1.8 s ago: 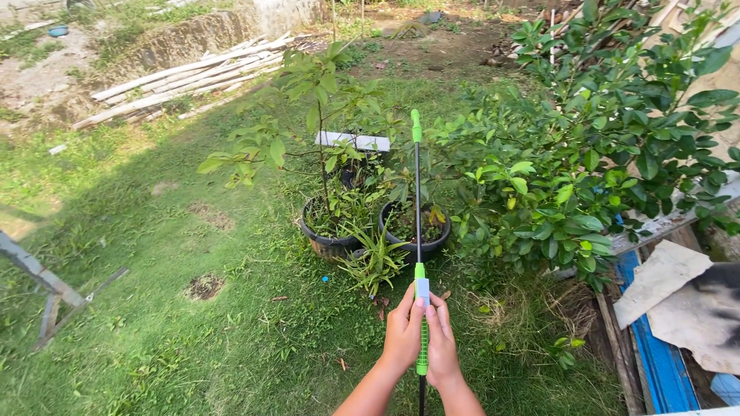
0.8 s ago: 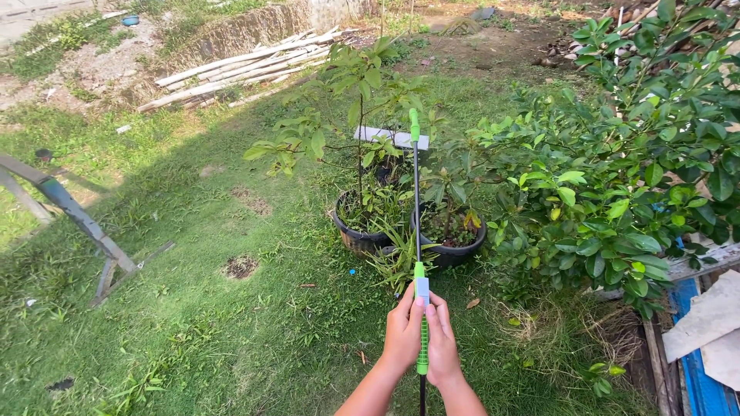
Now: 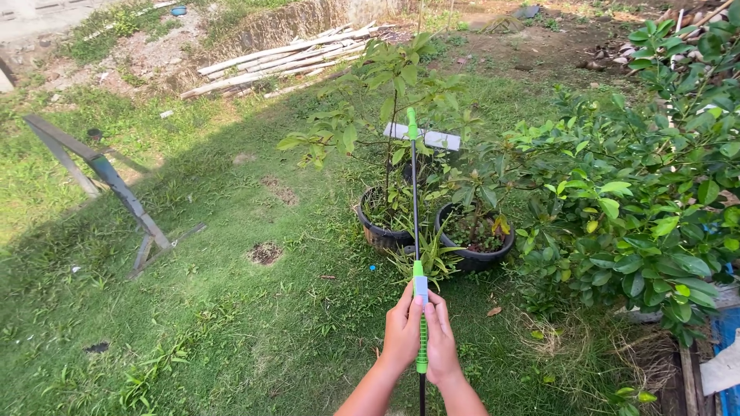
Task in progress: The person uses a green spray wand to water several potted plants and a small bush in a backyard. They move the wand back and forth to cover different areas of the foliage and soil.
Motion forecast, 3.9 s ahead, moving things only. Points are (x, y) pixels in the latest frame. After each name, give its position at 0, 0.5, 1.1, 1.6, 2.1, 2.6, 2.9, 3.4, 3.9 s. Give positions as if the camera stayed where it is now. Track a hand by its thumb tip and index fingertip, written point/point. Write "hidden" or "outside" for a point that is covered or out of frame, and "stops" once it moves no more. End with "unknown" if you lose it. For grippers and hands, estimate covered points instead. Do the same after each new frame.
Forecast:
green and black spray wand: (417, 261) (401, 260) (399, 263) (414, 262) (436, 264) (456, 269) (473, 273) (507, 284) (547, 303)
left hand: (420, 301)/(419, 277) (406, 298)/(403, 275) (406, 301)/(402, 278) (418, 302)/(416, 280) (435, 304)/(435, 282) (452, 309)/(453, 286) (467, 313)/(471, 290) (497, 324)/(504, 301) (533, 343)/(542, 321)
right hand: (429, 306)/(418, 292) (415, 303)/(403, 291) (415, 305)/(403, 294) (428, 306)/(417, 294) (446, 308)/(435, 295) (463, 315)/(453, 300) (478, 321)/(467, 305) (507, 333)/(498, 316) (543, 354)/(533, 335)

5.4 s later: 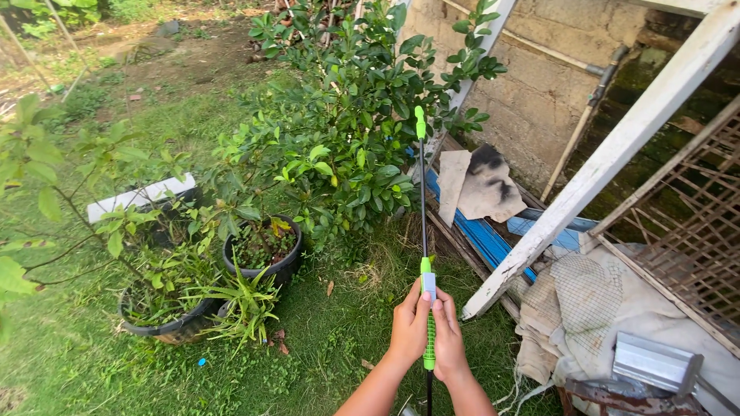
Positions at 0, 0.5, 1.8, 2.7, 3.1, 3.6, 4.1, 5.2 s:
green and black spray wand: (425, 259) (448, 260) (439, 261) (404, 257) (391, 257) (372, 256) (349, 257) (302, 275)
left hand: (428, 297)/(426, 275) (448, 299)/(448, 277) (440, 301)/(438, 277) (409, 294)/(406, 271) (398, 294)/(395, 271) (380, 293)/(376, 270) (360, 294)/(354, 271) (319, 312)/(310, 290)
right hand: (438, 303)/(427, 289) (458, 307)/(446, 293) (449, 307)/(437, 294) (419, 301)/(406, 288) (408, 299)/(396, 287) (391, 297)/(379, 285) (372, 296)/(359, 286) (331, 312)/(317, 302)

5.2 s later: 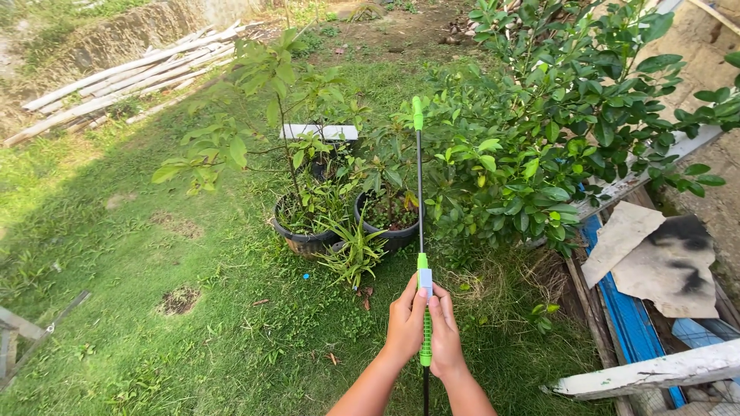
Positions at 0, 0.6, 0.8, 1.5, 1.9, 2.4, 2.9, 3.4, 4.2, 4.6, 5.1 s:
green and black spray wand: (422, 254) (400, 255) (395, 255) (380, 255) (374, 256) (365, 258) (354, 260) (343, 262) (329, 266) (319, 274) (312, 282)
left hand: (424, 294)/(424, 270) (406, 294)/(402, 270) (401, 293)/(398, 270) (390, 295)/(385, 272) (383, 294)/(380, 272) (376, 296)/(371, 273) (368, 298)/(360, 275) (358, 298)/(350, 276) (347, 300)/(335, 280) (339, 305)/(326, 286) (332, 314)/(319, 295)
right hand: (433, 300)/(423, 284) (414, 297)/(403, 283) (410, 297)/(398, 283) (400, 299)/(387, 286) (392, 298)/(380, 285) (384, 299)/(372, 287) (376, 300)/(364, 289) (367, 300)/(353, 289) (356, 301)/(341, 292) (348, 306)/(332, 299) (341, 313)/(327, 308)

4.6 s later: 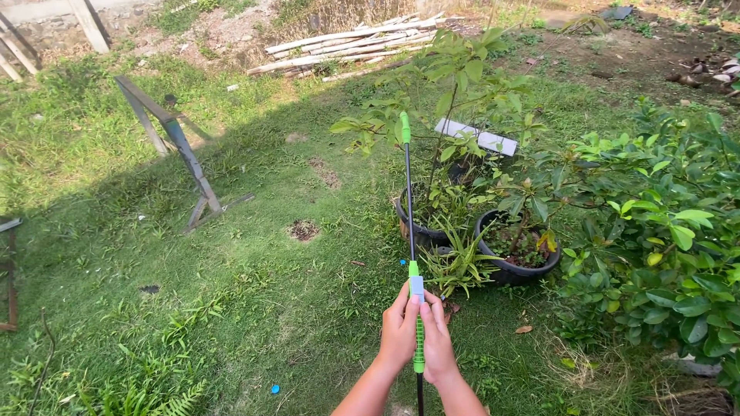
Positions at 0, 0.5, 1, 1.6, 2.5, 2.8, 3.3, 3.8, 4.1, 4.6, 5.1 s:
green and black spray wand: (413, 262) (404, 266) (396, 269) (415, 273) (450, 286) (468, 295) (496, 308) (524, 323) (541, 332) (570, 352) (597, 380)
left hand: (417, 299)/(414, 276) (407, 303)/(404, 281) (402, 305)/(399, 284) (416, 308)/(416, 288) (446, 321)/(451, 303) (462, 330)/(468, 310) (485, 343)/(493, 324) (509, 358)/(519, 341) (524, 368)/(535, 349) (548, 387)/(560, 369) (572, 414)/(589, 400)
right hand: (425, 305)/(414, 291) (416, 308)/(405, 296) (409, 308)/(398, 298) (426, 313)/(414, 302) (454, 329)/(444, 316) (470, 338)/(460, 324) (493, 354)/(483, 337) (517, 370)/(508, 351) (533, 378)/(523, 358) (557, 399)/(549, 377) outside/(569, 405)

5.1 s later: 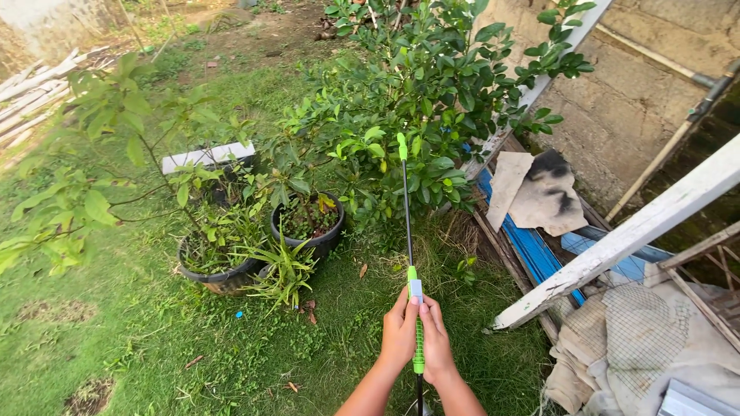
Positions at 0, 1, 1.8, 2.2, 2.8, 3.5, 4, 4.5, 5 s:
green and black spray wand: (412, 267) (441, 268) (465, 273) (471, 276) (480, 281) (492, 284) (480, 275) (458, 267) (444, 264)
left hand: (416, 300)/(417, 282) (443, 302)/(444, 283) (462, 308)/(464, 288) (467, 311)/(469, 291) (474, 316)/(476, 295) (485, 321)/(486, 298) (475, 315)/(475, 290) (455, 307)/(454, 282) (443, 304)/(442, 279)
right hand: (425, 306)/(412, 295) (450, 309)/(437, 297) (468, 317)/(459, 303) (472, 320)/(462, 306) (480, 327)/(471, 312) (491, 331)/(482, 314) (481, 322)/(472, 306) (462, 313)/(453, 298) (450, 311)/(441, 296)

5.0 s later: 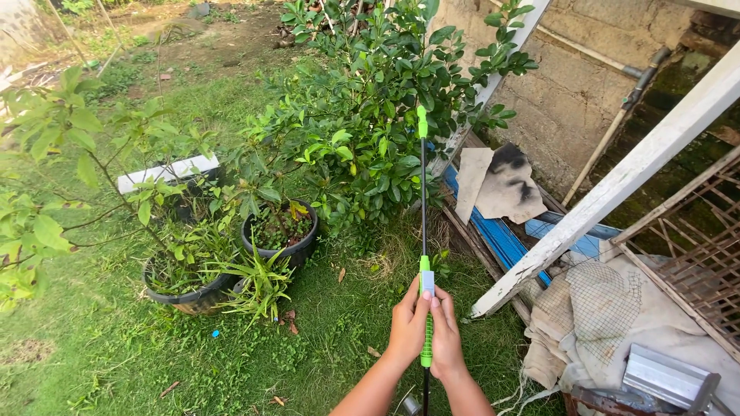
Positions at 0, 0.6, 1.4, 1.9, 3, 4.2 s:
green and black spray wand: (424, 257) (407, 250) (390, 243) (386, 237) (347, 250) (284, 277)
left hand: (428, 295)/(424, 271) (412, 289)/(407, 266) (397, 283)/(390, 258) (393, 277)/(385, 253) (359, 290)/(350, 266) (306, 311)/(292, 292)
right hand: (435, 301)/(424, 288) (419, 294)/(409, 280) (404, 287)/(394, 272) (400, 281)/(390, 267) (367, 291)/(357, 279) (316, 310)/(302, 303)

